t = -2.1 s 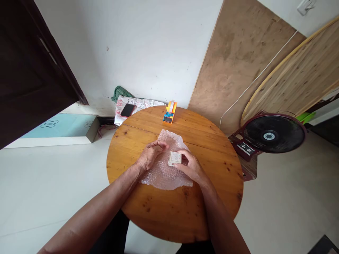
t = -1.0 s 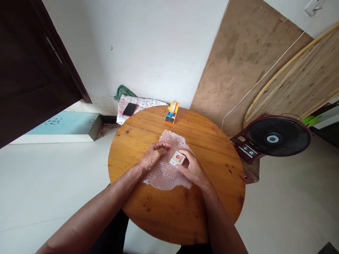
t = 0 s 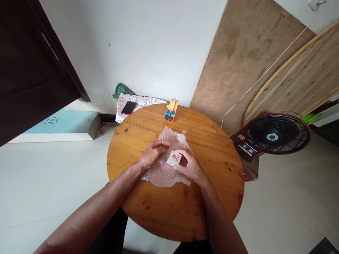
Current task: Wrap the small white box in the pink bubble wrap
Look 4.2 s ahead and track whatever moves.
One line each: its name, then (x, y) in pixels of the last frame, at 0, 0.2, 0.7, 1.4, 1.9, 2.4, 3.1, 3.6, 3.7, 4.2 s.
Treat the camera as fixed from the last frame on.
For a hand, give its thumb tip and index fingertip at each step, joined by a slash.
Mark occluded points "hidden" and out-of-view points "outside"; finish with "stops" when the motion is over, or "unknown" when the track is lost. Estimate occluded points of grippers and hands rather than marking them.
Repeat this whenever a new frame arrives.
pink bubble wrap sheet: (167, 161) (167, 161) (167, 161) (167, 161) (179, 153) (178, 152) (176, 151) (176, 151) (176, 151) (175, 148)
left hand: (167, 151)/(170, 147) (167, 150)/(170, 147) (167, 151)/(170, 148) (156, 190)/(165, 178) (173, 162)/(174, 163) (176, 154)/(176, 156) (178, 155)/(174, 155) stops
right hand: (176, 166)/(174, 153) (177, 165)/(174, 152) (176, 166)/(175, 151) (185, 152)/(179, 152) (186, 152)/(178, 155) (183, 158)/(182, 153) (183, 155)/(185, 158) (184, 154)/(184, 153) (185, 154)/(182, 152) (177, 159)/(174, 159)

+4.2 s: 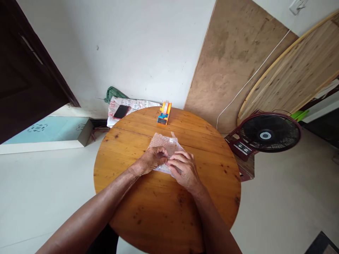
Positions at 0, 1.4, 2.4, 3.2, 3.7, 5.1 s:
pink bubble wrap sheet: (167, 153) (167, 155) (172, 154) (174, 158) (171, 158) (164, 152)
left hand: (172, 160)/(168, 159) (161, 161)/(153, 158) (164, 171)/(166, 174) (168, 170)/(172, 167) (169, 177)/(173, 160) (153, 158)/(149, 162)
right hand: (170, 164)/(167, 164) (171, 167)/(163, 163) (174, 166)/(170, 160) (183, 161)/(182, 155) (182, 159)/(183, 154) (163, 174)/(160, 163)

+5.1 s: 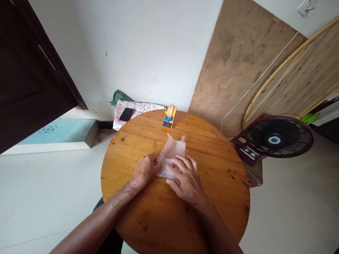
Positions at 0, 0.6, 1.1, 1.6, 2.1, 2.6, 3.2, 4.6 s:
pink bubble wrap sheet: (171, 157) (170, 157) (177, 157) (182, 162) (180, 161) (181, 161) (180, 160) (176, 157)
left hand: (159, 162)/(155, 166) (169, 161)/(163, 163) (176, 167)/(172, 172) (176, 174)/(178, 173) (176, 174)/(180, 172) (176, 175)/(179, 173) stops
right hand: (170, 179)/(166, 168) (174, 175)/(169, 171) (174, 176)/(176, 168) (189, 169)/(189, 169) (188, 169)/(190, 172) (188, 169)/(191, 167) (185, 171)/(189, 162) (183, 161)/(181, 154)

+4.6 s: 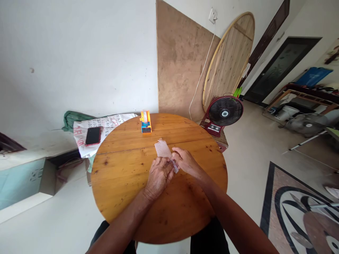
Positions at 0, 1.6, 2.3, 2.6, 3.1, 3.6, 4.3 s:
left hand: (171, 169)/(175, 166) (170, 165)/(167, 169) (169, 166)/(167, 168) (169, 167)/(169, 160) (169, 167)/(170, 162) (170, 166)/(171, 162) (170, 166)/(171, 157)
right hand: (173, 155)/(169, 150) (170, 162)/(171, 163) (172, 156)/(172, 157) (173, 156)/(172, 156) (173, 154)/(172, 155) (173, 153)/(172, 155) (170, 155)/(171, 162)

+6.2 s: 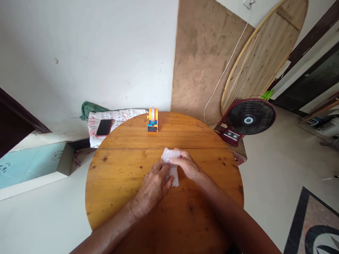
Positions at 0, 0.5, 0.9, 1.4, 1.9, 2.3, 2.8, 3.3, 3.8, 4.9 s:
pink bubble wrap sheet: (171, 164) (171, 173) (171, 182) (172, 184) (172, 184) (171, 183) (171, 184) (173, 176) (171, 163) (171, 163)
left hand: (169, 177)/(172, 169) (168, 176)/(163, 169) (166, 180)/(168, 171) (167, 180)/(170, 179) (165, 190)/(173, 181) (163, 187)/(169, 183) (160, 184)/(172, 171) (166, 174)/(170, 170) (173, 158)/(172, 163) (172, 158)/(174, 155)
right hand: (170, 160)/(173, 160) (173, 172)/(174, 174) (179, 184)/(170, 182) (178, 188)/(169, 180) (179, 185)/(169, 179) (179, 183)/(168, 178) (180, 183)/(169, 178) (179, 177)/(170, 170) (175, 168)/(172, 156) (176, 168)/(173, 155)

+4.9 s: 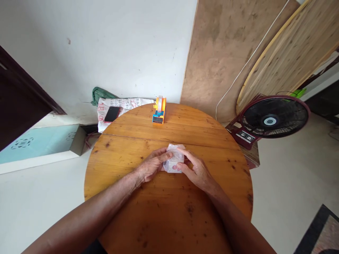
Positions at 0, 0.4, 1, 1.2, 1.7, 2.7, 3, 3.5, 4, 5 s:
small white box with red print: hidden hidden (176, 164) (175, 162) (174, 163) (175, 164) (177, 168) (179, 171) (177, 167) (173, 160)
pink bubble wrap sheet: (173, 159) (174, 161) (175, 160) (174, 160) (174, 160) (174, 161) (176, 164) (179, 168) (174, 166) (173, 160)
left hand: (174, 154)/(178, 150) (175, 151)/(179, 152) (178, 158)/(181, 152) (176, 156)/(179, 152) (177, 158)/(181, 153) (177, 160)/(178, 153) (180, 165)/(183, 157) (184, 171)/(186, 162) (180, 164)/(179, 156) (173, 152)/(174, 151)
right hand: (179, 164)/(176, 150) (178, 166)/(174, 155) (182, 157)/(175, 154) (182, 158)/(176, 152) (180, 161)/(185, 145) (187, 161)/(188, 146) (189, 161)/(188, 149) (191, 157)/(188, 159) (185, 163)/(179, 165) (193, 164)/(190, 153)

